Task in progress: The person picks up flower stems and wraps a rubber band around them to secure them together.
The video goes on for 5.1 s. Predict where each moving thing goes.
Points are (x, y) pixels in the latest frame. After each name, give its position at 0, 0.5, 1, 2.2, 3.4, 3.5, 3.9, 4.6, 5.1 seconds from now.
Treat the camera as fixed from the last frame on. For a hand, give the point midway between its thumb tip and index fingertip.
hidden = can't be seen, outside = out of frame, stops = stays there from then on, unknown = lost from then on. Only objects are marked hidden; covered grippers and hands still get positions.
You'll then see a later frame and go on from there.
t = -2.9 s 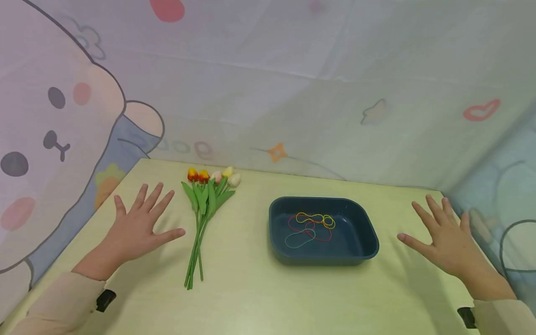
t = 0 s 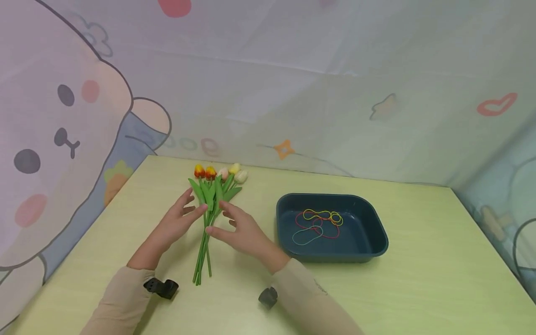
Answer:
bunch of artificial tulips: (210, 214) (210, 214) (210, 215) (210, 217) (213, 211) (213, 208) (211, 197) (209, 192) (210, 197)
left hand: (201, 193) (205, 200) (207, 206) (211, 220) (220, 221) (220, 218) (221, 209) (224, 210) (221, 203)
right hand: (216, 211) (216, 216) (214, 221) (213, 228) (213, 229) (214, 225) (218, 217) (218, 235) (220, 238)

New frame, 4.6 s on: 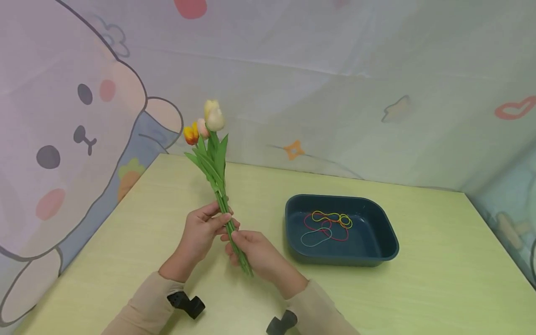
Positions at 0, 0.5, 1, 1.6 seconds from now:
bunch of artificial tulips: (220, 191) (220, 196) (222, 199) (226, 209)
left hand: (234, 209) (231, 202) (229, 199) (237, 215)
right hand: (227, 233) (229, 237) (232, 244) (240, 252)

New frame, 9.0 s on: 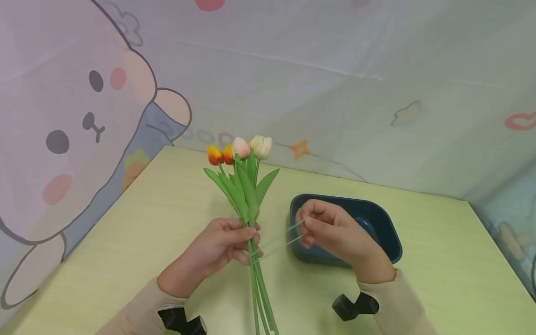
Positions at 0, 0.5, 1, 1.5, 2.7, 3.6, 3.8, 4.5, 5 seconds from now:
bunch of artificial tulips: (249, 223) (227, 210) (212, 195) (217, 194) (214, 195) (221, 202) (217, 196) (220, 194) (214, 192)
light green rubber band: (279, 241) (265, 244) (238, 240) (237, 229) (234, 234) (244, 238) (240, 230) (244, 234) (239, 232)
left hand: (258, 231) (236, 214) (223, 195) (235, 200) (228, 197) (230, 208) (228, 200) (233, 202) (224, 192)
right hand: (301, 222) (303, 242) (241, 268) (231, 270) (219, 262) (259, 236) (234, 249) (262, 242) (273, 255)

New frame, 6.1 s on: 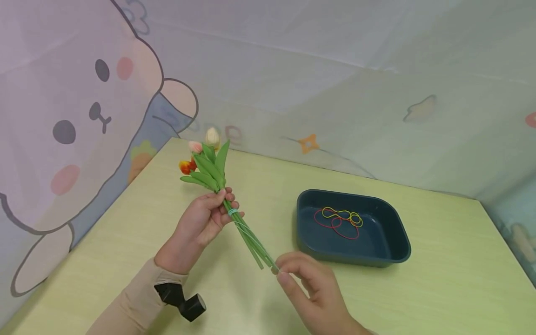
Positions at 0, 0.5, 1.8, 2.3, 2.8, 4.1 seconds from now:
bunch of artificial tulips: (221, 194) (223, 196) (257, 220) (260, 218) (258, 217) (233, 214)
light green rubber band: (242, 226) (242, 227) (268, 258) (267, 260) (257, 256) (227, 239)
left hand: (230, 190) (232, 191) (267, 223) (270, 225) (265, 225) (240, 217)
right hand: (276, 271) (274, 267) (275, 256) (274, 265) (282, 267) (344, 250)

